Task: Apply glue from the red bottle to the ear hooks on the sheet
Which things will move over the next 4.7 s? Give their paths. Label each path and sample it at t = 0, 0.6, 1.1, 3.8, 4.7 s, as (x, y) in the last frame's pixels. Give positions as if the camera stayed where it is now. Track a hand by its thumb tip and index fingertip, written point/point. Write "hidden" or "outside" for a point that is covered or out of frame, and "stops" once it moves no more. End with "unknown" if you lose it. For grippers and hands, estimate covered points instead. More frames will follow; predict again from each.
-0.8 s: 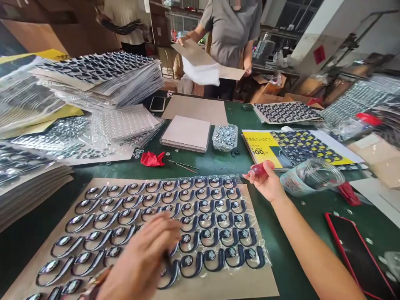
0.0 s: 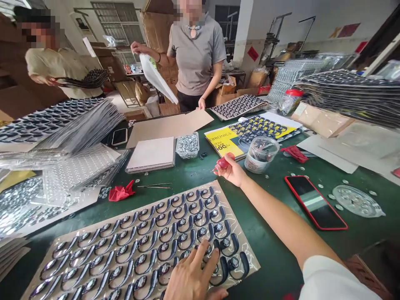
red glue bottle: (224, 163) (220, 169) (215, 168) (217, 176) (160, 169)
black tweezers: (120, 224) (115, 200) (126, 197) hidden (137, 242)
small crumpled red cloth: (121, 193) (125, 197) (153, 188) (146, 183) (146, 183)
cardboard sheet of ear hooks: (147, 250) (153, 258) stops
left hand: (224, 291)/(217, 253) (123, 199)/(118, 196) (142, 190)/(145, 195) (129, 203)/(131, 204) (143, 236)/(147, 221)
right hand: (225, 155)/(221, 163) (221, 160)/(217, 166) (213, 163)/(206, 171) (212, 173)/(209, 178) (152, 168)/(155, 177)

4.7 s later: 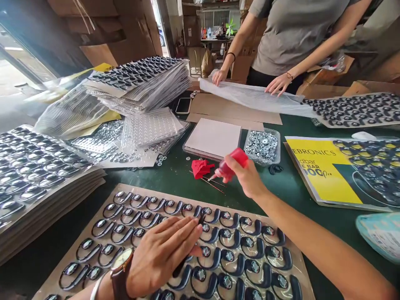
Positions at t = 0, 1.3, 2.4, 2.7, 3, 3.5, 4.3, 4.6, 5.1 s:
red glue bottle: (232, 164) (224, 189) (228, 186) (228, 187) (228, 189) (225, 192) (254, 189) (254, 193) (249, 198)
black tweezers: (188, 253) (206, 222) (204, 216) (204, 215) (184, 232) (182, 207) (190, 241) (225, 223) (227, 223)
left hand: (194, 246)/(202, 229) (209, 246)/(210, 233) (204, 234)/(209, 226) (202, 231)/(208, 225) (196, 222)/(205, 219) (191, 207)/(197, 209) (204, 234)/(214, 229) (224, 245)/(229, 235) (228, 251)/(232, 240)
right hand: (222, 160)/(220, 171) (212, 192)/(216, 198) (216, 186)/(222, 197) (216, 187)/(222, 198) (215, 189)/(221, 199) (212, 197)/(216, 198) (246, 188)/(244, 191) (243, 194)/(244, 196) (235, 203)/(237, 201)

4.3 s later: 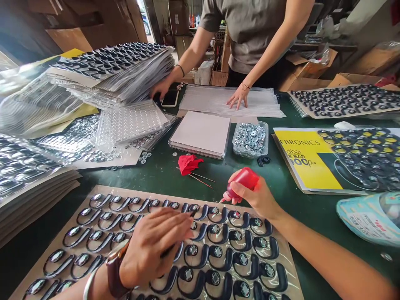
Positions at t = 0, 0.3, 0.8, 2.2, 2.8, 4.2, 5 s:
red glue bottle: (241, 183) (241, 187) (237, 193) (241, 191) (244, 193) (245, 208) (244, 209)
black tweezers: (172, 245) (211, 220) (214, 221) (210, 218) (186, 221) (216, 241) (213, 238)
left hand: (187, 235)/(198, 228) (210, 244)/(215, 233) (215, 251)/(219, 238) (204, 233)/(216, 227) (200, 216)/(209, 215) (217, 270)/(218, 260) (203, 263)/(217, 254)
right hand: (232, 183)/(231, 186) (229, 190)/(231, 192) (222, 199)/(225, 197) (227, 191)/(230, 198) (229, 198)/(231, 195) (228, 212)/(229, 212) (229, 213)/(233, 220)

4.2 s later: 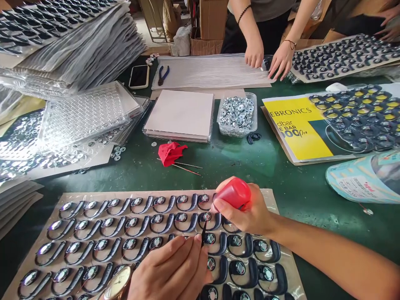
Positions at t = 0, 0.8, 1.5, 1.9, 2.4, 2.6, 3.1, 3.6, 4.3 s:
red glue bottle: (233, 194) (232, 196) (234, 198) (237, 222) (236, 223) (238, 220) (240, 218) (240, 220) (244, 228)
black tweezers: (203, 235) (200, 233) (163, 267) (206, 262) (206, 265) (207, 263) (207, 262) (203, 262) (165, 296)
left hand: (205, 268)/(207, 254) (189, 265)/(204, 250) (184, 250)/(198, 243) outside/(207, 284) outside/(209, 284) outside/(209, 287) outside/(207, 285) (194, 299)/(208, 281) (185, 276)/(201, 273)
right hand: (214, 202)/(216, 202) (215, 205)/(220, 209) (218, 220)/(221, 211) (220, 235)/(224, 230) (220, 235)/(224, 233) (221, 231)/(226, 232) (222, 229)/(229, 232) (224, 232)/(232, 236) (227, 254)/(228, 238)

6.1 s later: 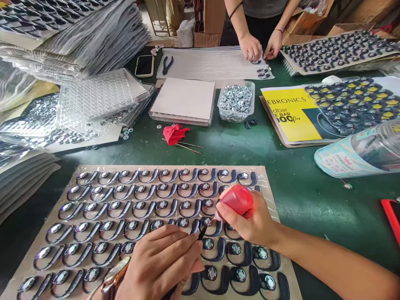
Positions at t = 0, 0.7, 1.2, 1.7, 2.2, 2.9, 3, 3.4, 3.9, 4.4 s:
red glue bottle: (235, 201) (233, 214) (239, 230) (236, 232) (239, 229) (241, 232) (241, 232) (239, 254) (249, 262) (242, 276)
black tweezers: (200, 237) (169, 236) (202, 273) (204, 271) (204, 270) (200, 270) (199, 269) (163, 292) outside outside
left hand: (191, 264)/(205, 253) (190, 228)/(199, 231) outside/(203, 290) outside/(206, 292) outside/(206, 292) (188, 298)/(207, 286) (187, 294)/(206, 285) (183, 274)/(198, 277) outside outside
right hand: (219, 207)/(224, 217) (216, 228)/(220, 221) (222, 242)/(223, 234) (218, 246)/(221, 241) (220, 236)/(227, 237) (222, 241)/(226, 239) (222, 242)/(224, 239) (219, 277)/(223, 251) (229, 276)/(231, 264) outside/(226, 281)

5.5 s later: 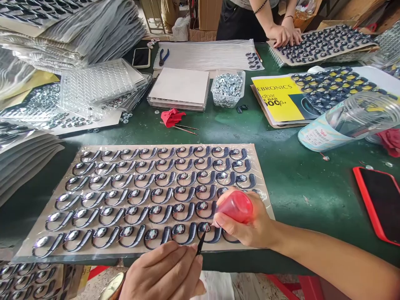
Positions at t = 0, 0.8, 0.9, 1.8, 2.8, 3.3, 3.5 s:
red glue bottle: (234, 208) (233, 227) (244, 213) (235, 208) (235, 218) (237, 215) (239, 218)
black tweezers: (200, 245) (162, 258) (158, 264) (196, 261) (198, 256) stops
left hand: (199, 276)/(201, 262) (181, 242)/(195, 247) (176, 248)/(189, 249) outside/(197, 279) (197, 299)/(200, 276) (194, 295)/(199, 275) (187, 286)/(198, 272)
right hand: (216, 218)/(220, 217) (211, 247)/(214, 226) (225, 223)/(224, 209) (220, 217)/(220, 210) (216, 231)/(224, 227) (217, 225)/(227, 228) (218, 229)/(225, 229)

